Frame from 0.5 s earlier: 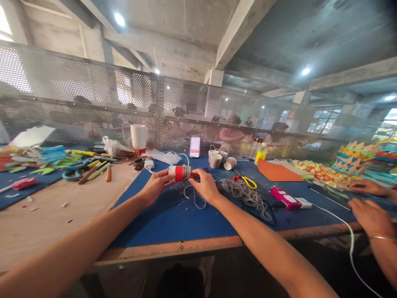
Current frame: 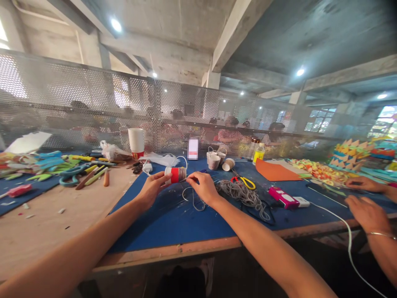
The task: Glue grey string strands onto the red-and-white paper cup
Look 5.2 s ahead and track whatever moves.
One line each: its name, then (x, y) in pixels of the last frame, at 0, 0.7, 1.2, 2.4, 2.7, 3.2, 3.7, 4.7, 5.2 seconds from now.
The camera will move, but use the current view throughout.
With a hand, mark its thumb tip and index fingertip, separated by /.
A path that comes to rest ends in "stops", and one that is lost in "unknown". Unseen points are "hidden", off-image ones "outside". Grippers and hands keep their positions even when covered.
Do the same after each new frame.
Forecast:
red-and-white paper cup: (176, 175) (174, 173) (173, 173) (170, 171) stops
blue hot glue gun: (195, 176) (195, 176) (198, 176) (190, 175) (186, 175) (184, 177) stops
left hand: (175, 174)/(172, 177) (172, 171)/(172, 172) (172, 172)/(171, 172) (168, 172)/(168, 171) (167, 171)/(166, 171) (167, 171)/(167, 170) (167, 172)/(165, 171) stops
right hand: (186, 180)/(186, 181) (186, 181)/(184, 182) (203, 178)/(205, 176) unknown

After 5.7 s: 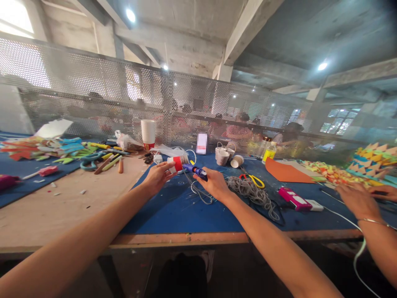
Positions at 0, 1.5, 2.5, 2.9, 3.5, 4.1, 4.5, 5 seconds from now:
blue hot glue gun: (197, 171) (197, 171) (199, 169) (202, 167) (210, 163) (207, 170) (210, 172) hidden
left hand: (177, 163)/(172, 164) (178, 164)/(176, 163) (180, 165)/(177, 166) (180, 165)/(177, 166) (178, 165)/(178, 163) (180, 165)/(181, 164) (176, 161)/(177, 161) (180, 165)/(180, 162)
right hand: (194, 176)/(200, 178) (195, 176)/(201, 177) (196, 174)/(201, 175) (198, 171)/(201, 171) (212, 170)/(215, 165) (210, 172)/(212, 170) (180, 177)/(181, 173) (190, 169)/(190, 171)

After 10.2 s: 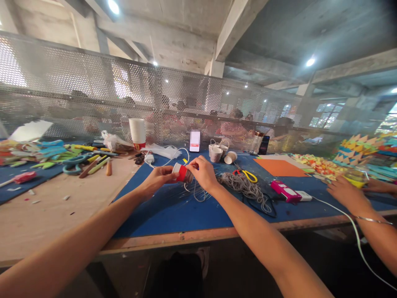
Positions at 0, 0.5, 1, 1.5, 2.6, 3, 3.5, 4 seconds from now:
red-and-white paper cup: (182, 173) (182, 174) (182, 174) (181, 171) (175, 166) (174, 165) stops
blue hot glue gun: hidden hidden hidden hidden (193, 167) (193, 167) (201, 168) (200, 155)
grey string strand: (196, 190) (196, 190) (197, 191) (198, 190) (192, 187) stops
left hand: (181, 174)/(184, 173) (181, 174)/(183, 174) (181, 175)/(183, 175) (180, 173)/(182, 172) (172, 164)/(174, 163) (173, 164)/(172, 165) (171, 163)/(170, 164) (169, 164)/(169, 162)
right hand: (187, 165)/(189, 168) (187, 166)/(189, 169) (188, 166)/(190, 169) (192, 159)/(190, 166) (183, 171)/(187, 158) (186, 166)/(188, 168) (203, 170)/(207, 169) (201, 159)/(205, 155)

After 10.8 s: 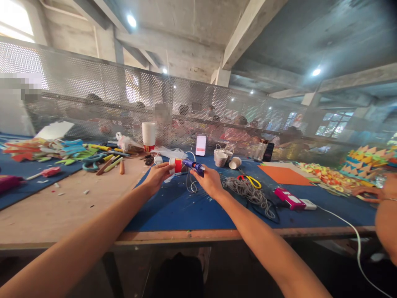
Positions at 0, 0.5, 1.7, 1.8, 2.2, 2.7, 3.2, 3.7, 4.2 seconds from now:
red-and-white paper cup: (178, 166) (178, 166) (181, 166) (181, 166) (183, 168) (187, 174) stops
blue hot glue gun: (195, 167) (207, 161) (216, 175) (216, 175) hidden hidden hidden hidden hidden
left hand: (177, 165)/(176, 164) (176, 164)/(174, 165) (180, 164)/(179, 165) (180, 165)/(179, 167) (182, 166)/(181, 168) (187, 171)/(185, 172) (188, 171)/(188, 174) stops
right hand: (191, 172)/(197, 171) (205, 166)/(210, 162) (191, 176)/(190, 169) (190, 175)/(191, 170) (193, 168)/(194, 171) (195, 164)/(195, 168) stops

